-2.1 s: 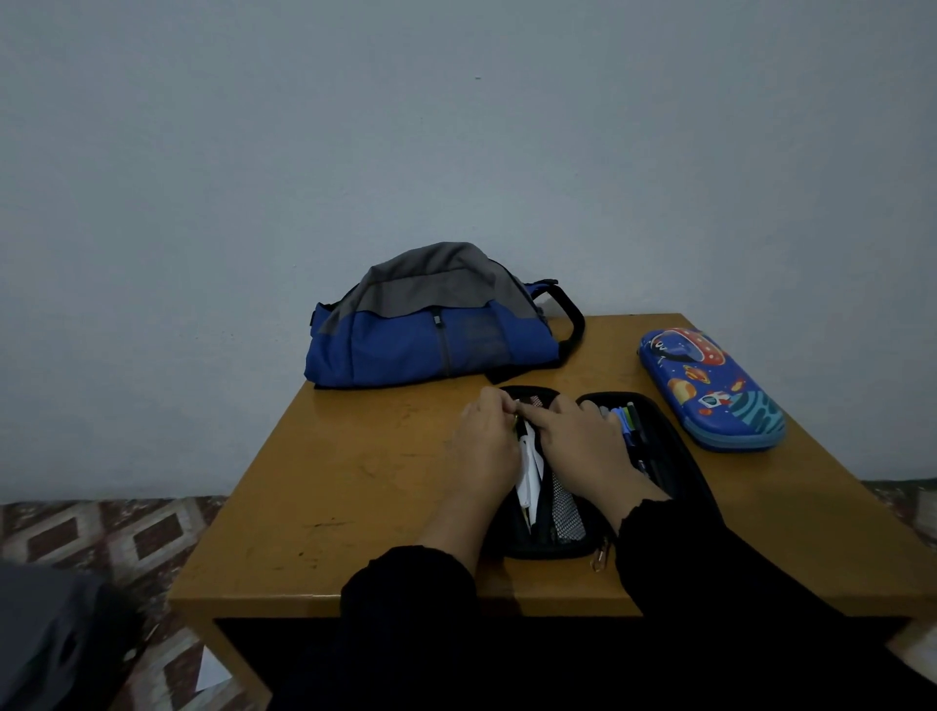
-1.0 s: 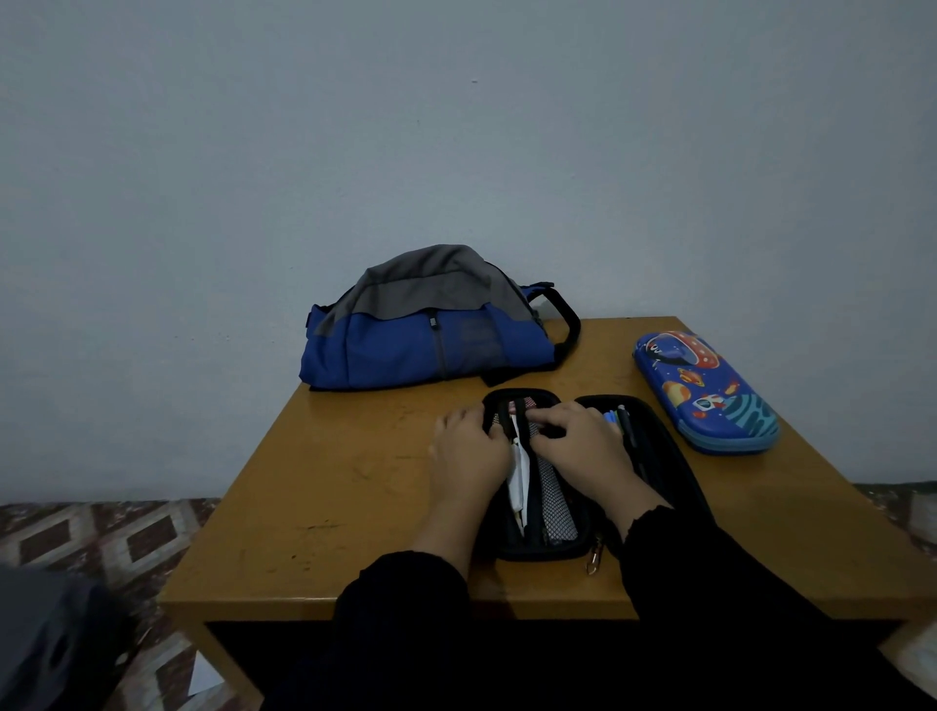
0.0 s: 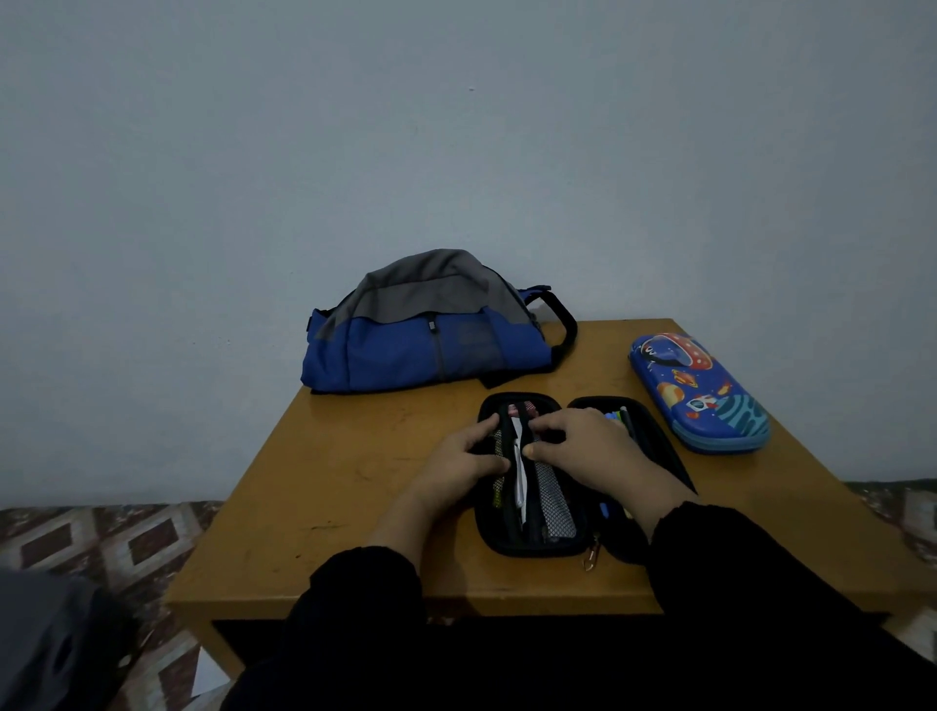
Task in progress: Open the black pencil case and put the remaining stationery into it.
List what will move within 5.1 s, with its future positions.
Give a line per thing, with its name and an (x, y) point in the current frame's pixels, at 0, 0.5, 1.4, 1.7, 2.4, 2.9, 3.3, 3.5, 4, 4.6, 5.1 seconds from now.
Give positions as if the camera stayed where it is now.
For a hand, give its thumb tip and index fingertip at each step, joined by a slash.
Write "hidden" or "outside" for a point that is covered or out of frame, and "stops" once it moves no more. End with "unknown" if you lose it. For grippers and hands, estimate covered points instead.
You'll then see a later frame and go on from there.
left hand: (509, 466)/(500, 415) (509, 463)/(499, 414) (519, 495)/(507, 424) (518, 497)/(512, 425) (522, 534)/(505, 423) (518, 496)/(506, 435) (514, 490)/(506, 431) (514, 488)/(508, 430) (515, 490)/(505, 431) (483, 442)/(488, 414) (596, 385)/(595, 387)
right hand: (523, 442)/(527, 413) (523, 471)/(526, 426) (532, 491)/(523, 434) (531, 484)/(521, 434) (529, 518)/(526, 455) (529, 499)/(524, 458) (615, 438)/(599, 416) (655, 452)/(651, 434) (639, 427)/(644, 421) (653, 442)/(652, 426) (647, 451)/(638, 434)

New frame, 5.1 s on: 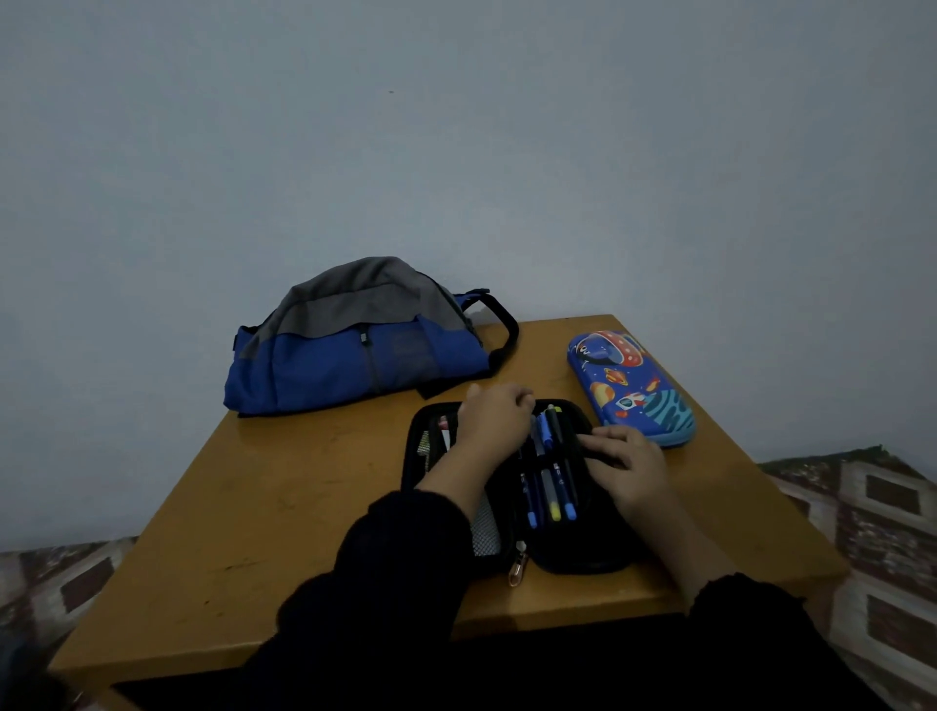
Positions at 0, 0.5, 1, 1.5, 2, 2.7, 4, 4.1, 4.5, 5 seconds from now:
yellow highlighter: hidden hidden (565, 394) (580, 414) (579, 418) (574, 414) (584, 452) (565, 449) stops
left hand: (527, 391)/(528, 391) (570, 402)/(532, 394) (552, 337)/(530, 353) (581, 380)/(566, 385) (569, 385)/(560, 388) (566, 372)/(559, 381) (571, 411)/(570, 419) (561, 402)/(568, 403) (558, 440)/(563, 406) (526, 427)/(534, 395)
right hand: (574, 456)/(569, 437) (586, 454)/(576, 431) (587, 455)/(583, 437) (575, 448)/(586, 463) (579, 447)/(572, 420) (582, 448)/(571, 421) (586, 445)/(584, 426) (594, 445)/(585, 427) (602, 450)/(593, 427) (606, 449)/(598, 427)

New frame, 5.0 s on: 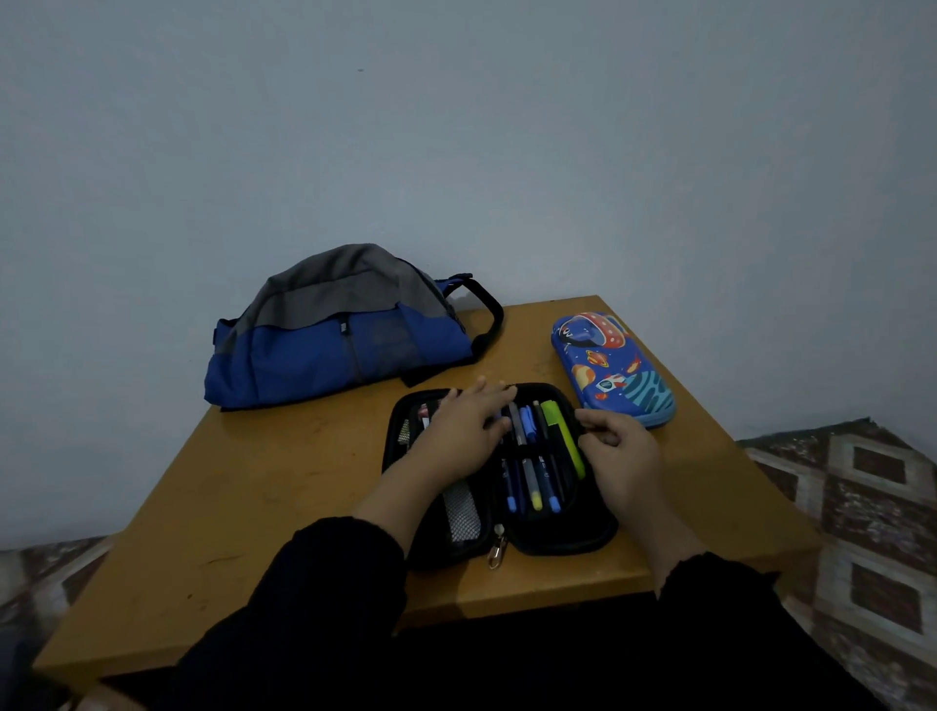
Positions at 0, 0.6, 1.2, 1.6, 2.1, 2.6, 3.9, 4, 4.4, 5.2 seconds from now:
black dinosaur pencil case: (495, 469) (493, 471) (468, 467) (457, 463) (461, 457) (458, 453) (489, 440) (491, 440) (473, 448) (392, 410)
left hand: (506, 413)/(514, 380) (375, 464)/(390, 448) (373, 439)/(387, 416) (377, 443)/(390, 421) (398, 434)/(414, 408) (414, 451)/(422, 418) (466, 452)/(443, 402) (467, 440)/(439, 401) (455, 438)/(451, 429) (393, 414)/(382, 412)
right hand: (586, 432)/(579, 410) (588, 426)/(578, 427) (541, 409)/(528, 430) (532, 418)/(511, 444) (536, 410)/(512, 424) (497, 428)/(492, 396) (509, 420)/(520, 419) (512, 422)/(525, 421) (505, 437)/(500, 456) (471, 470)/(484, 455)

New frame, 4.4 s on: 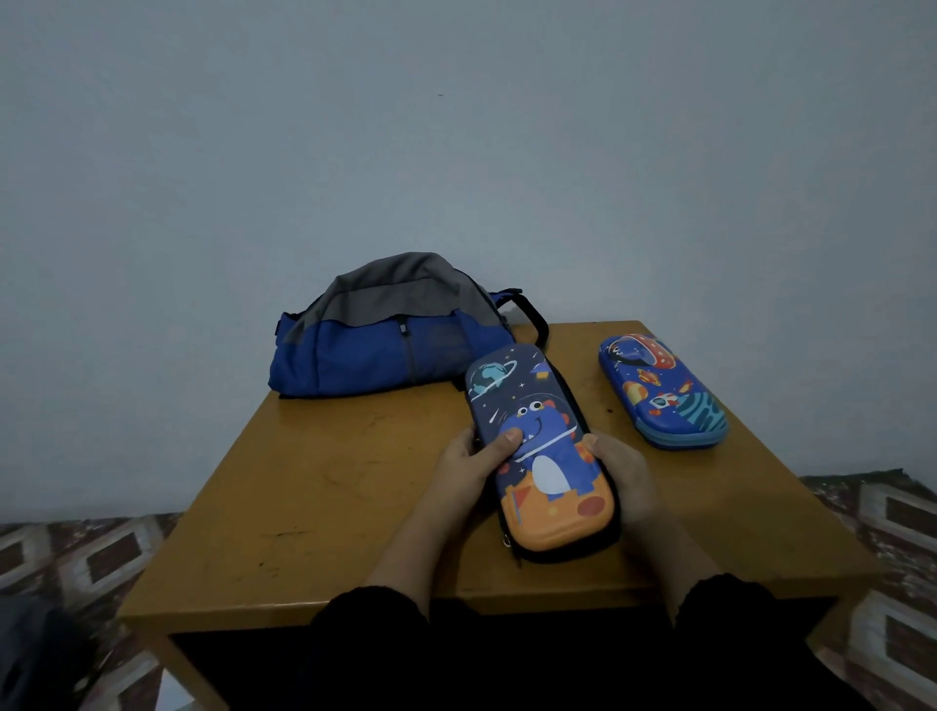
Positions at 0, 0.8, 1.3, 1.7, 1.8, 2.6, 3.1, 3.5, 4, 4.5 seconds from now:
black dinosaur pencil case: (537, 447) (455, 407) (452, 408) (452, 409) (451, 410) (463, 417) (480, 423) (488, 426) (523, 456) (541, 423)
left hand: (521, 436)/(512, 430) (459, 410)/(442, 409) (461, 405)/(429, 411) (464, 407)/(423, 416) (465, 407)/(422, 416) (451, 408)/(415, 411) (466, 410)/(445, 405) (477, 415)/(462, 407) (506, 433)/(498, 424) (512, 427)/(504, 417)
right hand: (572, 438)/(565, 457) (533, 469)/(542, 458) (507, 465)/(532, 475) (518, 471)/(523, 481) (522, 474)/(524, 481) (558, 478)/(551, 477) (590, 453)/(587, 450) (597, 446)/(598, 441) (581, 437)/(578, 444) (603, 424)/(603, 434)

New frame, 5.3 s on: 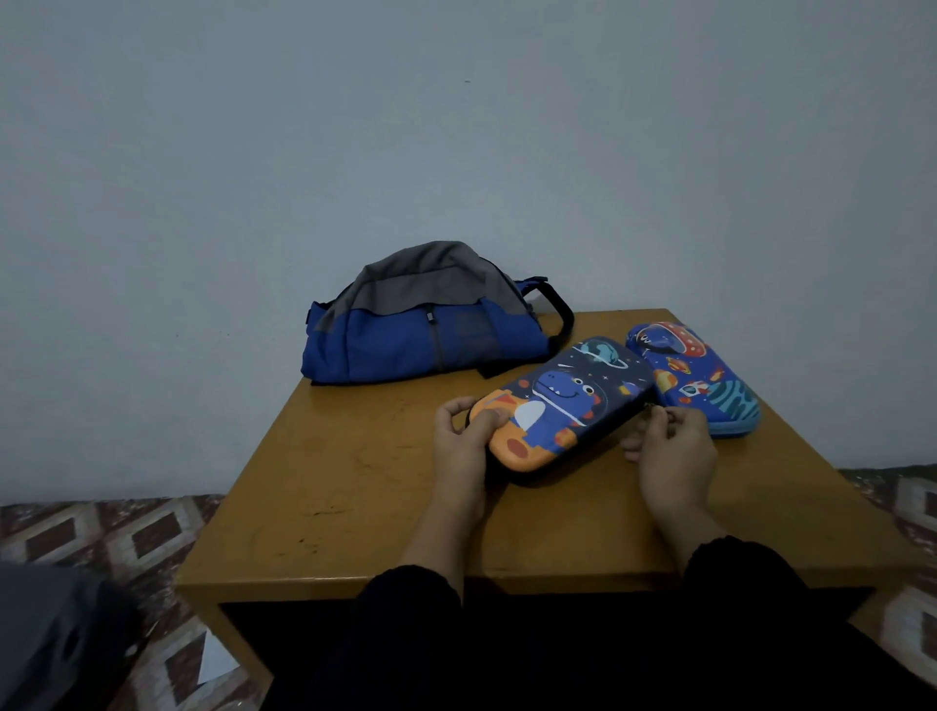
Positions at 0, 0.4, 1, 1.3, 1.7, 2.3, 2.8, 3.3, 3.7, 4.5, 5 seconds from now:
black dinosaur pencil case: (562, 405) (556, 397) (539, 400) (556, 410) (569, 425) (575, 441) (565, 422) (556, 398) (596, 378) (608, 374) (610, 375)
left hand: (509, 414)/(484, 400) (472, 391)/(473, 397) (472, 402)/(446, 377) (481, 406)/(464, 375) (479, 412)/(478, 378) (480, 413)/(492, 382) (491, 413)/(476, 380) (545, 404)/(484, 401) (633, 414)/(555, 391) (638, 423)/(579, 407) (625, 424)/(585, 411)
right hand: (662, 405)/(657, 410) (656, 405)/(657, 409) (659, 404)/(657, 403) (677, 410)/(682, 408) (675, 406)/(669, 399) (662, 411)/(651, 413) (677, 412)/(686, 399) (670, 414)/(692, 400) (666, 416)/(687, 395) (684, 426)/(723, 403) (667, 418)/(737, 386)

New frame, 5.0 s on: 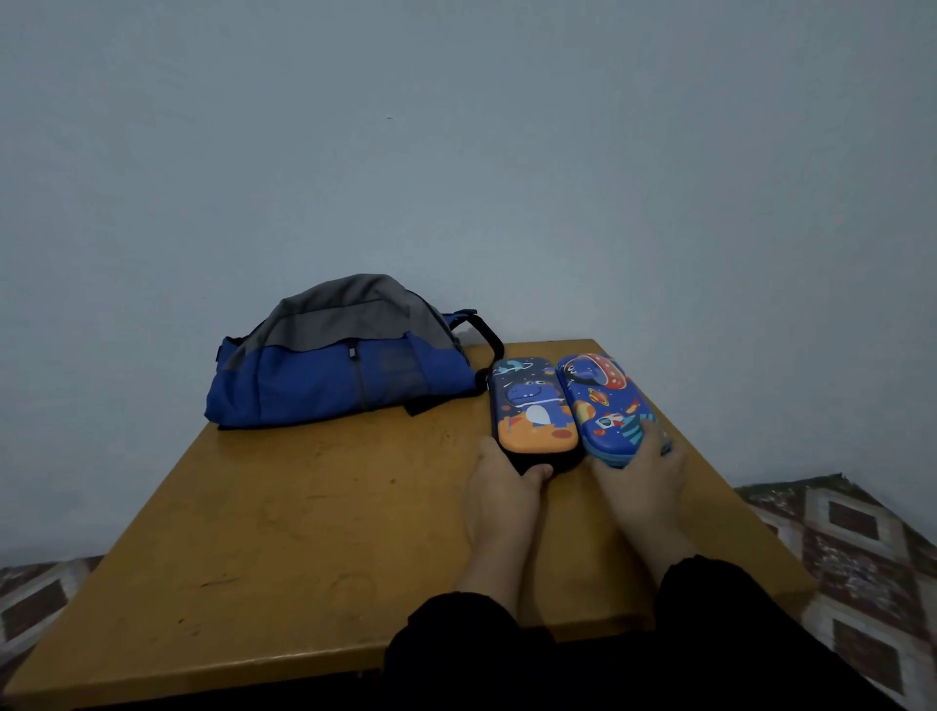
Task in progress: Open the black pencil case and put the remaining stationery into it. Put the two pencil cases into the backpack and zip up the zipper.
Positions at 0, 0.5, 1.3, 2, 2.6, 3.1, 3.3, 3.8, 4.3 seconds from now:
blue and gray backpack: (346, 353) (346, 353) (346, 353) (342, 346) (344, 353) (336, 367) (327, 359) (372, 317) (344, 351)
left hand: (547, 462)/(508, 449) (535, 460)/(512, 447) (363, 416)/(355, 405) (267, 385)/(232, 353) (276, 397)/(237, 368) (244, 407)/(235, 392) (255, 418)/(213, 420) (349, 422)/(386, 449) (313, 367)/(369, 392)
right hand: (588, 452)/(652, 418) (602, 450)/(655, 420) (508, 411)/(521, 376) (443, 360)/(471, 347) (436, 369)/(474, 351) (411, 402)/(432, 383) (415, 382)/(433, 369) (424, 365)/(443, 366) (387, 406)/(404, 395)

